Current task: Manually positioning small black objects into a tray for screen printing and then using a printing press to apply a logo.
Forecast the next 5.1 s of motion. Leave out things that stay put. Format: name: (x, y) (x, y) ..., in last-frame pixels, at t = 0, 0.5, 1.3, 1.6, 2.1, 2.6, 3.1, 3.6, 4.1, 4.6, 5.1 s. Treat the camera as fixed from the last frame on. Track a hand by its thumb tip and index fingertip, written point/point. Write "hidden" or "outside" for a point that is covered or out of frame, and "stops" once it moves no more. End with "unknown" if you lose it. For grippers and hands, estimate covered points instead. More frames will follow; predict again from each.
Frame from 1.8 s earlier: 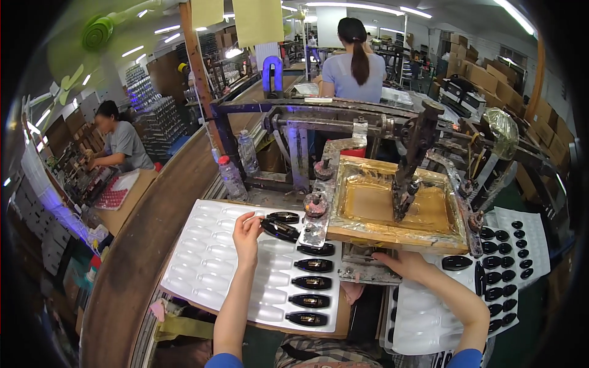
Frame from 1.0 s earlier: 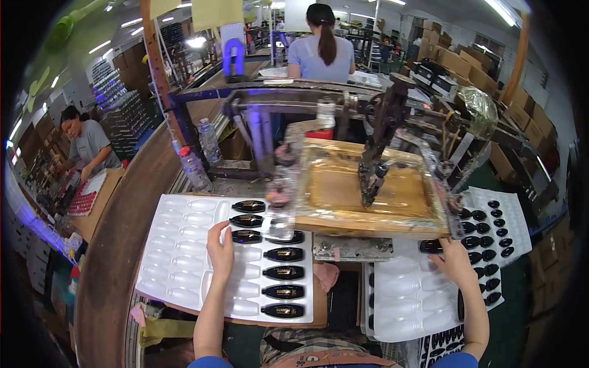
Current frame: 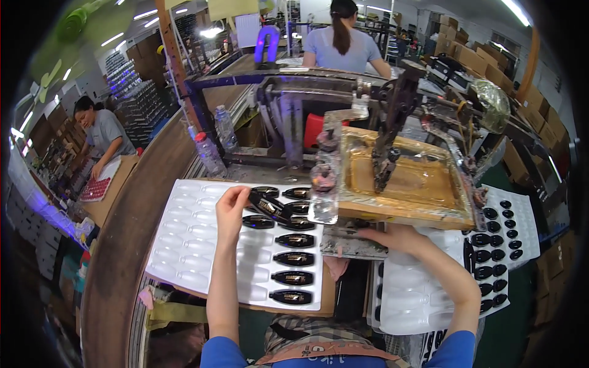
black oval bottle: (270, 206) (252, 237) stops
black oval bottle: hidden hidden (433, 236) hidden hidden hidden hidden hidden hidden hidden (241, 270)
left hand: (247, 191)/(249, 189) (234, 228)/(234, 231) (325, 191)/(326, 179) (303, 175)/(307, 167) (225, 248)/(223, 243) (230, 255)/(231, 251) (227, 256)/(227, 251) (213, 257)/(208, 247) (312, 206)/(314, 195) (296, 176)/(299, 168) (219, 266)/(219, 260)
right hand: (363, 235)/(370, 215) (435, 230)/(439, 216) (425, 249)/(437, 214) (380, 234)/(385, 207) (361, 231)/(368, 209) (362, 229)/(367, 214) (382, 244)/(389, 215) (435, 216)/(436, 203) (431, 229)/(439, 210) (371, 227)/(371, 208) (396, 240)/(407, 212)

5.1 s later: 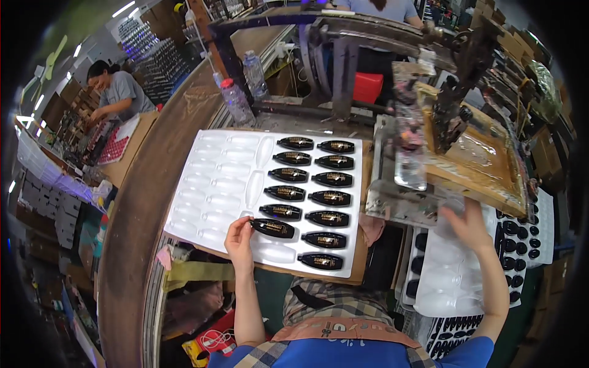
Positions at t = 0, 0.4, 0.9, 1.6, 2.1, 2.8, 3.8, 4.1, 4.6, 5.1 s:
black oval bottle: hidden hidden hidden hidden (345, 185) (384, 273) (390, 294) stops
black oval bottle: hidden hidden (522, 204) hidden hidden hidden (417, 189) stops
left hand: (248, 223)/(249, 216) (253, 231)/(254, 226) (266, 217)/(268, 207) (371, 140)/(371, 130) (314, 151)/(310, 137) (345, 267)/(331, 245) (346, 293)/(338, 277) (347, 298)/(335, 274) (343, 288)/(332, 270) (343, 291)/(330, 272)
right hand: (443, 215)/(456, 186) (488, 236)/(500, 214) (521, 196)/(528, 194) (503, 191)/(509, 178) (410, 198)/(415, 178) (410, 297)/(429, 260) (415, 315)/(432, 281) stops

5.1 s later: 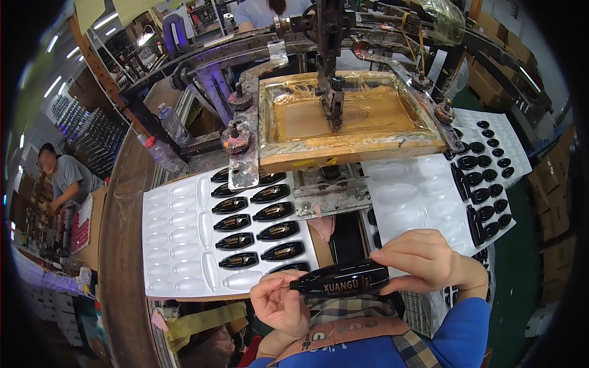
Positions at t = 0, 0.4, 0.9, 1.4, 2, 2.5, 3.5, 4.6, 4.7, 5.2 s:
black oval bottle: (342, 279) (343, 280) (342, 282) (340, 282) (238, 268) (247, 279) stops
black oval bottle: (330, 172) (330, 172) (330, 172) (330, 172) hidden hidden hidden (191, 189) (191, 190) (202, 188)
black oval bottle: hidden hidden hidden hidden hidden (509, 218) (490, 171) hidden hidden hidden
left hand: (292, 292)/(274, 279) (291, 293)/(275, 280) (291, 291)/(276, 279) (291, 291)/(274, 280) (211, 281)/(199, 277) (226, 287)/(223, 284) (290, 156)/(288, 143) (183, 197)/(181, 197) (187, 197)/(183, 197) (205, 207)/(196, 201)
right hand: (382, 289)/(377, 254) (382, 291)/(377, 254) (381, 293)/(376, 256) (381, 292)/(377, 260) (477, 200)/(482, 172) (508, 216)/(511, 211) (486, 182)/(492, 164) (373, 193)/(375, 162) (416, 193)/(418, 160) (486, 215)/(493, 208)

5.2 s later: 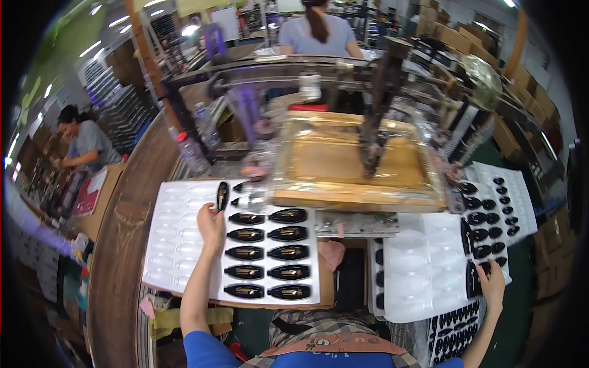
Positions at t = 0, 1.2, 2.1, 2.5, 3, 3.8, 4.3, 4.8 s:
black oval bottle: hidden hidden (230, 195) (209, 227) (215, 234) stops
black oval bottle: (486, 268) (503, 255) hidden hidden hidden hidden (206, 263) (205, 269)
left hand: (219, 214)/(213, 206) (284, 200)/(284, 190) (208, 199)/(207, 192) (203, 240)/(200, 235) (215, 255)/(211, 251) (300, 165)/(304, 160) (186, 264)/(185, 261) (193, 282)/(195, 285)
right hand: (482, 268)/(490, 262) (504, 253)/(505, 249) (353, 224)/(358, 204) (482, 217)/(491, 205) (498, 243)/(503, 236) (382, 214)/(386, 193) (410, 230)/(415, 206) (454, 239)/(455, 219)

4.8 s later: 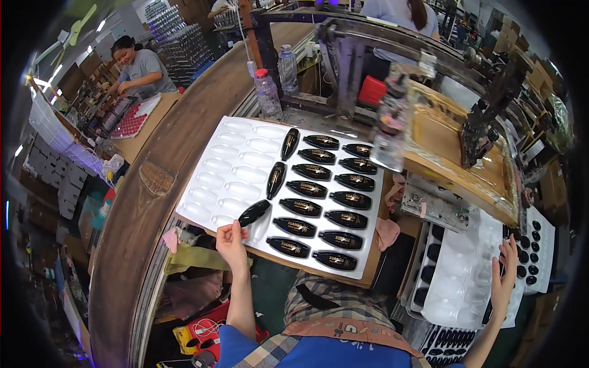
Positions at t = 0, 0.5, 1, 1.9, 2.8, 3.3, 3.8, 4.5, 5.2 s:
black oval bottle: hidden hidden (504, 307) (516, 253) hidden hidden hidden (262, 134) (260, 145)
black oval bottle: hidden hidden hidden hidden hidden (491, 306) (494, 228) hidden hidden
left hand: (235, 223)/(236, 227) (246, 234)/(243, 233) (246, 216)/(242, 208) (391, 152)/(397, 141) (247, 120)/(246, 114) (250, 125)/(249, 120) (368, 132)/(369, 121) (246, 122)/(248, 127) (254, 128)/(243, 132)
right hand: (499, 261)/(505, 242) (510, 275)/(516, 262) (504, 308)/(509, 309) (504, 267)/(517, 249) (485, 256)/(501, 231) (489, 315)/(505, 301) (492, 247)/(499, 226) (485, 239)/(497, 219) (502, 274)/(514, 262)

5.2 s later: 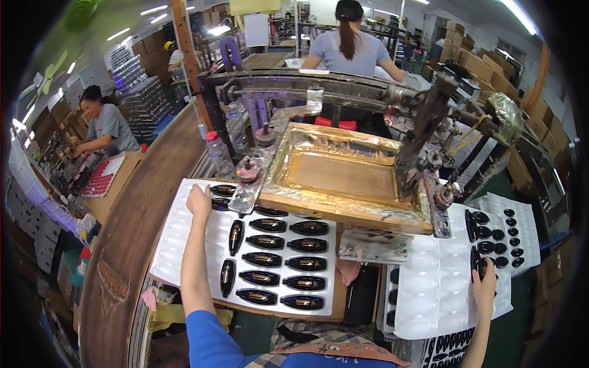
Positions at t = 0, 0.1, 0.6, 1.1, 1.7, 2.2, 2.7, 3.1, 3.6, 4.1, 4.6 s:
black oval bottle: hidden hidden hidden (222, 203) (217, 218) stops
black oval bottle: (482, 268) (488, 262) hidden hidden hidden hidden (227, 216) (209, 231) (214, 232) stops
black oval bottle: hidden hidden hidden hidden (478, 222) hidden hidden hidden hidden hidden (203, 246)
black oval bottle: hidden hidden hidden hidden hidden hidden hidden (483, 292) (493, 267) hidden hidden
left hand: (212, 189)/(203, 192) (242, 185)/(235, 183) (347, 171)/(347, 165) (204, 191)/(204, 187) (205, 208)/(204, 201) (308, 189)/(309, 179) (208, 202)/(210, 203) (193, 220)/(193, 234) (288, 205)/(288, 193) (321, 181)/(325, 176) (183, 237)/(185, 233)
right hand: (478, 273)/(488, 258) (484, 270)/(491, 256) (405, 238)/(411, 219) (396, 239)/(401, 222) (474, 232)/(481, 217) (423, 235)/(429, 210) (425, 250)/(433, 227) (484, 287)/(497, 276) (495, 268)/(497, 258) (382, 236)/(389, 217) (466, 269)/(476, 250)

